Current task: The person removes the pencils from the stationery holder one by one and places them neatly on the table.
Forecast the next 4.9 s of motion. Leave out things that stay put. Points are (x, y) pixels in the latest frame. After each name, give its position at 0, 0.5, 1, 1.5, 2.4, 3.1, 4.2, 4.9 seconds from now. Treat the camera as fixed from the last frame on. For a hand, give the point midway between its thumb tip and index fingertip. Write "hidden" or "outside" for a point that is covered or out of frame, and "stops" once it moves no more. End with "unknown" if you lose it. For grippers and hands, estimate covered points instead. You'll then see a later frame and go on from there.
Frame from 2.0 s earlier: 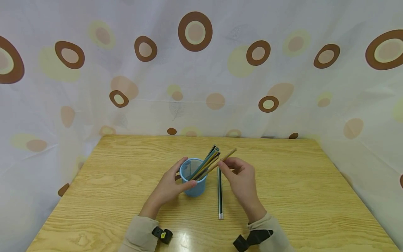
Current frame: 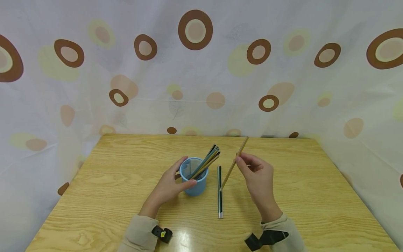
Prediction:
yellow pencil: (234, 163) (234, 167) (231, 173) (230, 178) (227, 184) (226, 187) (224, 190) (224, 191)
right hand: (239, 156) (238, 159) (235, 162) (233, 166) (230, 171) (229, 173) (228, 176) (226, 179)

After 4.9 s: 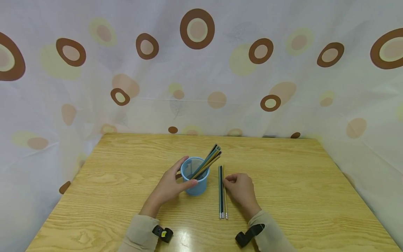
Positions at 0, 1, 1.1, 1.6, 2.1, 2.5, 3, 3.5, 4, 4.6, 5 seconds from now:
right hand: (228, 179) (228, 177) (228, 176) (227, 174) (226, 171) (224, 168) (221, 167) (218, 166) (216, 165) (213, 165) (213, 166)

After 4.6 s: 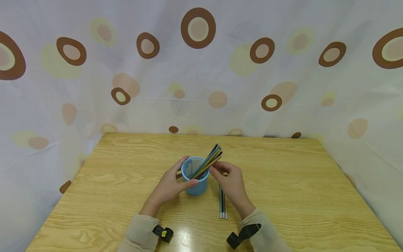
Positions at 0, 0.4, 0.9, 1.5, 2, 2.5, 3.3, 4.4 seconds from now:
dark striped pencil: (208, 165) (208, 165) (209, 166) (213, 165) (217, 162) (222, 159) (231, 152) (243, 150)
right hand: (214, 165) (213, 165) (215, 165) (218, 163) (223, 161) (228, 158) (237, 150) (247, 148)

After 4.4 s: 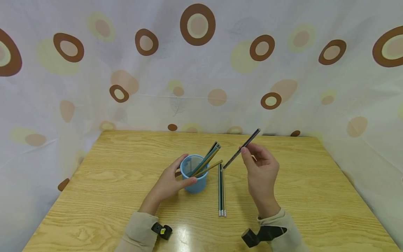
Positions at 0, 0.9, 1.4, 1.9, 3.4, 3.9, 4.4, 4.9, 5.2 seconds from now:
dark striped pencil: (242, 148) (236, 162) (234, 166) (232, 172) (227, 186) stops
right hand: (246, 146) (240, 153) (238, 157) (236, 161) (230, 173) (230, 175) stops

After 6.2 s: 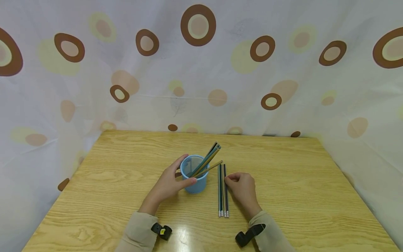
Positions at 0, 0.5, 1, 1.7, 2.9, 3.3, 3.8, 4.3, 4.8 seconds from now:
right hand: (229, 176) (229, 176) (230, 173) (228, 169) (218, 168) (216, 168) (213, 170) stops

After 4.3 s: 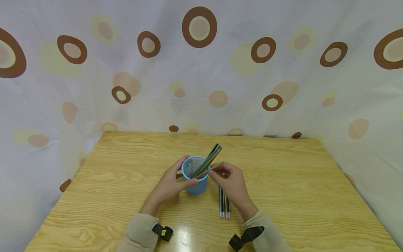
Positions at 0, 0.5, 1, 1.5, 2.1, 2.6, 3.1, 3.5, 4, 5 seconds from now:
yellow pencil: (209, 170) (209, 170) (211, 169) (215, 166) (219, 164) (226, 159) (233, 157) (232, 163) (235, 168) (235, 177)
right hand: (214, 170) (213, 170) (216, 166) (220, 163) (225, 160) (233, 156) (239, 151) (239, 153) (240, 154) (238, 162)

